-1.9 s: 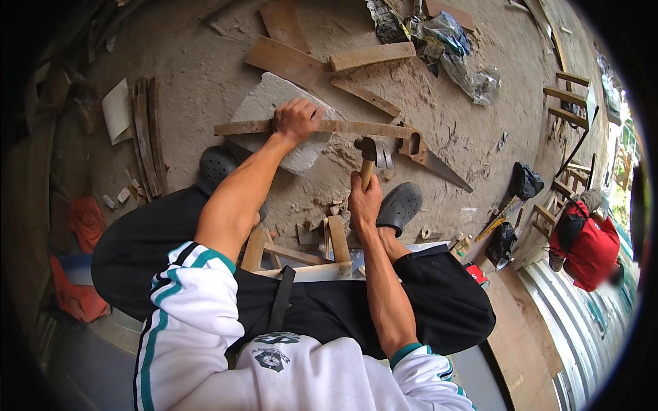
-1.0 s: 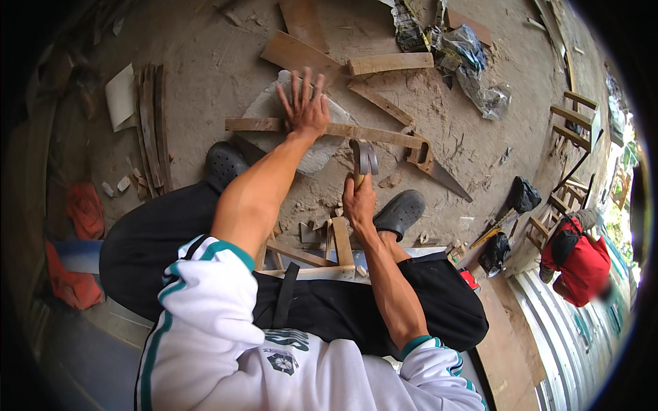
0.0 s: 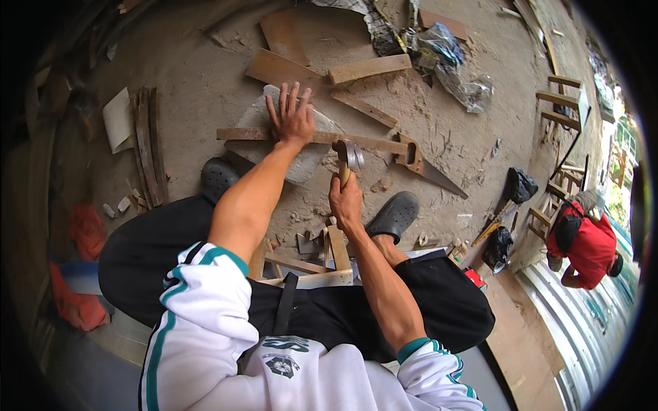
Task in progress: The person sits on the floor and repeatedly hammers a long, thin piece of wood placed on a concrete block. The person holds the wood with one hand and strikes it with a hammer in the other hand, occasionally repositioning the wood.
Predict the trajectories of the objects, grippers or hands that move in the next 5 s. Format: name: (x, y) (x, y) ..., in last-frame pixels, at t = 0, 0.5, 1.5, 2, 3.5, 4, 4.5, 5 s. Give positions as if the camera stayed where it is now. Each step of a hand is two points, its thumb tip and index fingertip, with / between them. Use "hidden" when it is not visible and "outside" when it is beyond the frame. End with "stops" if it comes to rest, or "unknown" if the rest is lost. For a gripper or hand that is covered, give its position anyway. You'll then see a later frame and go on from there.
long thin wooden strip: (317, 137) (314, 128) (399, 209) (452, 169) (489, 241) (483, 190) (483, 180) (466, 177)
claw hammer with wooden handle: (345, 167) (424, 236) (373, 290) (394, 280) (435, 221) (421, 246) (413, 279) (407, 267)
left hand: (310, 107)/(304, 88) (315, 137)/(309, 119) (368, 220)/(347, 196) (363, 206)/(338, 197) (546, 275)/(473, 200) (385, 229)/(348, 198) (349, 238)/(323, 233) (352, 225)/(323, 232)
right hand: (336, 176)/(342, 180) (411, 249)/(417, 249) (377, 311)/(376, 294) (393, 300)/(385, 289) (426, 242)/(439, 230) (421, 269)/(416, 248) (418, 301)/(407, 279) (404, 287)/(401, 277)

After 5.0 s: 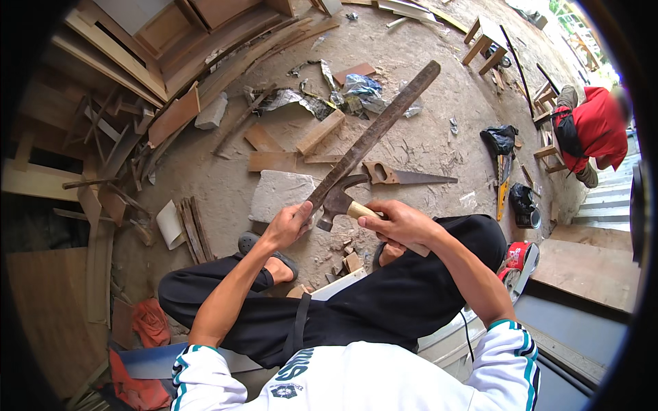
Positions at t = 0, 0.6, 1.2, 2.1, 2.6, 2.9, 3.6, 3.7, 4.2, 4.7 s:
long thin wooden strip: (368, 139) (364, 146) (363, 152) (318, 98) (362, 98) (385, 97) (397, 120) (393, 117) (337, 156) (334, 193)
claw hammer with wooden handle: (357, 211) (355, 210) (353, 212) (359, 205) (415, 198) (456, 193) (473, 184) (469, 181) (416, 194) (370, 216)
left hand: (309, 202)/(306, 226) (312, 202)/(307, 228) (313, 200)/(305, 231) (341, 171)/(333, 173) (394, 161)/(383, 159) (408, 154)/(402, 154) (394, 164)/(385, 171) (386, 163)/(373, 170) (308, 193)/(298, 183) (307, 212)/(303, 198)
right hand: (358, 221)/(368, 228) (356, 219)/(361, 224) (353, 220)/(358, 223) (361, 221)/(374, 213) (427, 208)/(429, 207) (457, 205)/(467, 204) (472, 193)/(479, 196) (469, 192)/(476, 194) (422, 209)/(435, 206) (372, 229)/(385, 228)

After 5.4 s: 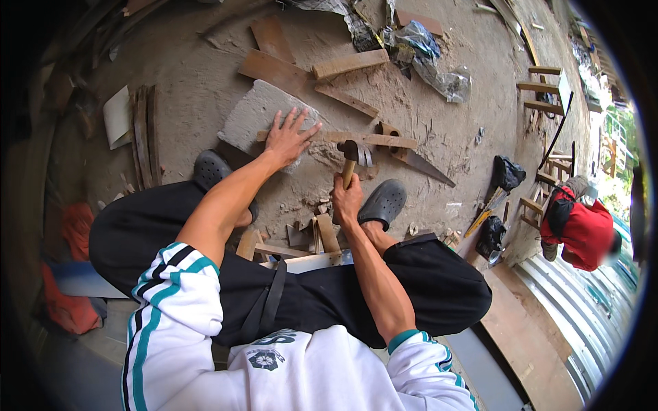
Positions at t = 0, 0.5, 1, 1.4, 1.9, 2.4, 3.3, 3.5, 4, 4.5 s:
long thin wooden strip: (337, 137) (338, 130) (332, 144) (325, 130) (331, 132) (332, 131) hidden hidden (330, 127) (329, 124)
claw hammer with wooden handle: (350, 166) (350, 171) (348, 174) (347, 173) (348, 161) (346, 166) (341, 161) (351, 155) (339, 159) (384, 168)
left hand: (308, 142)/(320, 123) (303, 141)/(315, 123) (296, 153)/(311, 137) (290, 137)/(303, 119) (304, 137)/(315, 119) (305, 137)/(315, 119) unknown
right hand: (338, 174)/(341, 177) (338, 177)/(339, 184) (336, 180)/(338, 187) (336, 179)/(338, 186) (336, 166)/(340, 173) (332, 166)/(335, 171) (329, 161)/(330, 167) (336, 158)/(338, 166) (324, 161)/(326, 166) (373, 175)/(371, 182)

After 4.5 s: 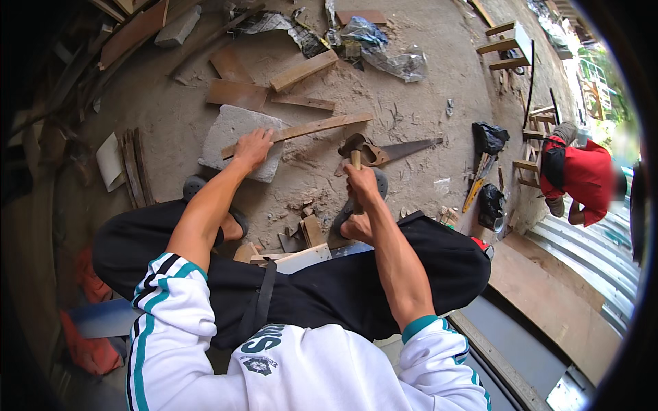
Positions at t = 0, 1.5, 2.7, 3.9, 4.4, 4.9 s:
long thin wooden strip: (296, 130) (372, 122) (348, 86) (341, 31) (336, 24) (306, 44)
claw hammer with wooden handle: (356, 158) (310, 207) (321, 184) (359, 116) (369, 96) (339, 101)
left hand: (272, 145)/(271, 132) (261, 155)/(263, 147) (257, 157)/(253, 178) (299, 157)/(294, 144) (300, 140)/(296, 127) (285, 147)/(281, 138)
right hand: (346, 167)/(347, 175) (315, 225)/(334, 224) (316, 211)/(335, 206) (355, 129)/(391, 120) (378, 107)/(398, 106) (357, 116)/(370, 111)

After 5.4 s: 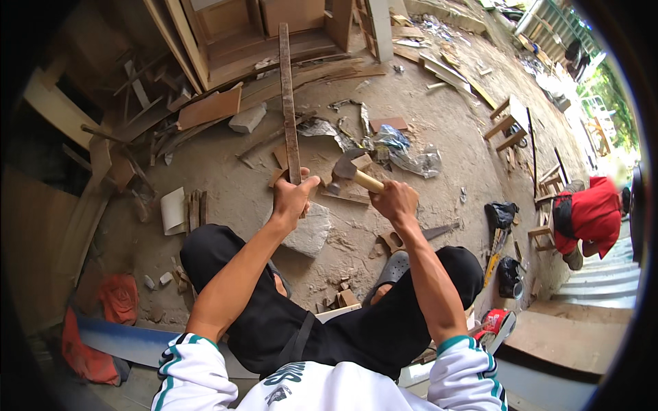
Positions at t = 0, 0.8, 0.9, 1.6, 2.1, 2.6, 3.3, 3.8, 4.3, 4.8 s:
long thin wooden strip: (289, 111) (328, 115) (333, 114) (407, 174) (435, 153) (339, 206) (309, 225) stops
claw hammer with wooden handle: (364, 180) (376, 230) (385, 243) (489, 229) (480, 213) (442, 231) (367, 244) (359, 225) (364, 215) (365, 207)
left hand: (317, 179)/(311, 177) (350, 188)/(340, 182) (355, 181)/(346, 176) (410, 216)/(403, 215) (412, 205)/(399, 200) (295, 233)/(291, 220) (277, 242)/(268, 229) (257, 240)/(259, 236) stops
right hand: (374, 193)/(382, 192) (399, 232)/(406, 226) (410, 241)/(414, 235) (493, 249)/(498, 253) (479, 232)/(487, 236) (442, 249)/(456, 245) (364, 256)/(367, 257) (355, 237)/(360, 238) (354, 224)/(361, 225) (360, 218)/(365, 220)

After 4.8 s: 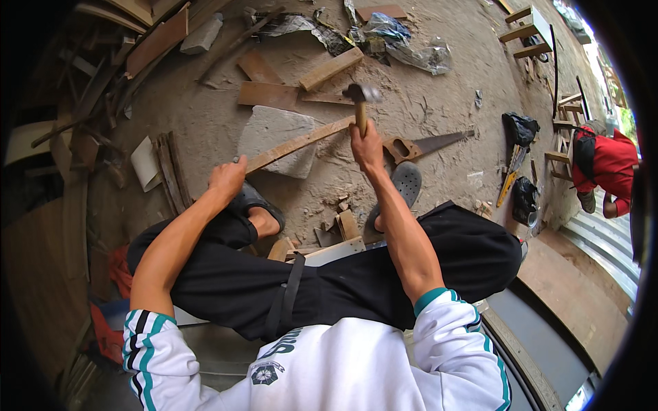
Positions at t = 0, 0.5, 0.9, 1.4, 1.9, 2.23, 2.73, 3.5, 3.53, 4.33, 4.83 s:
claw hammer with wooden handle: (361, 113) (368, 117) (367, 111) (362, 124) (361, 115) (349, 128) (350, 123) (353, 140) (352, 137) (359, 130) (366, 126)
right hand: (356, 127)/(363, 128) (355, 132)/(361, 132) (356, 126)/(361, 130) (352, 136)/(355, 143) (353, 130)/(359, 132) (348, 143)/(356, 140) (348, 137)/(357, 136) (355, 137)/(354, 148) (345, 141)/(347, 152) (355, 135)/(360, 146) (360, 128)/(360, 139)

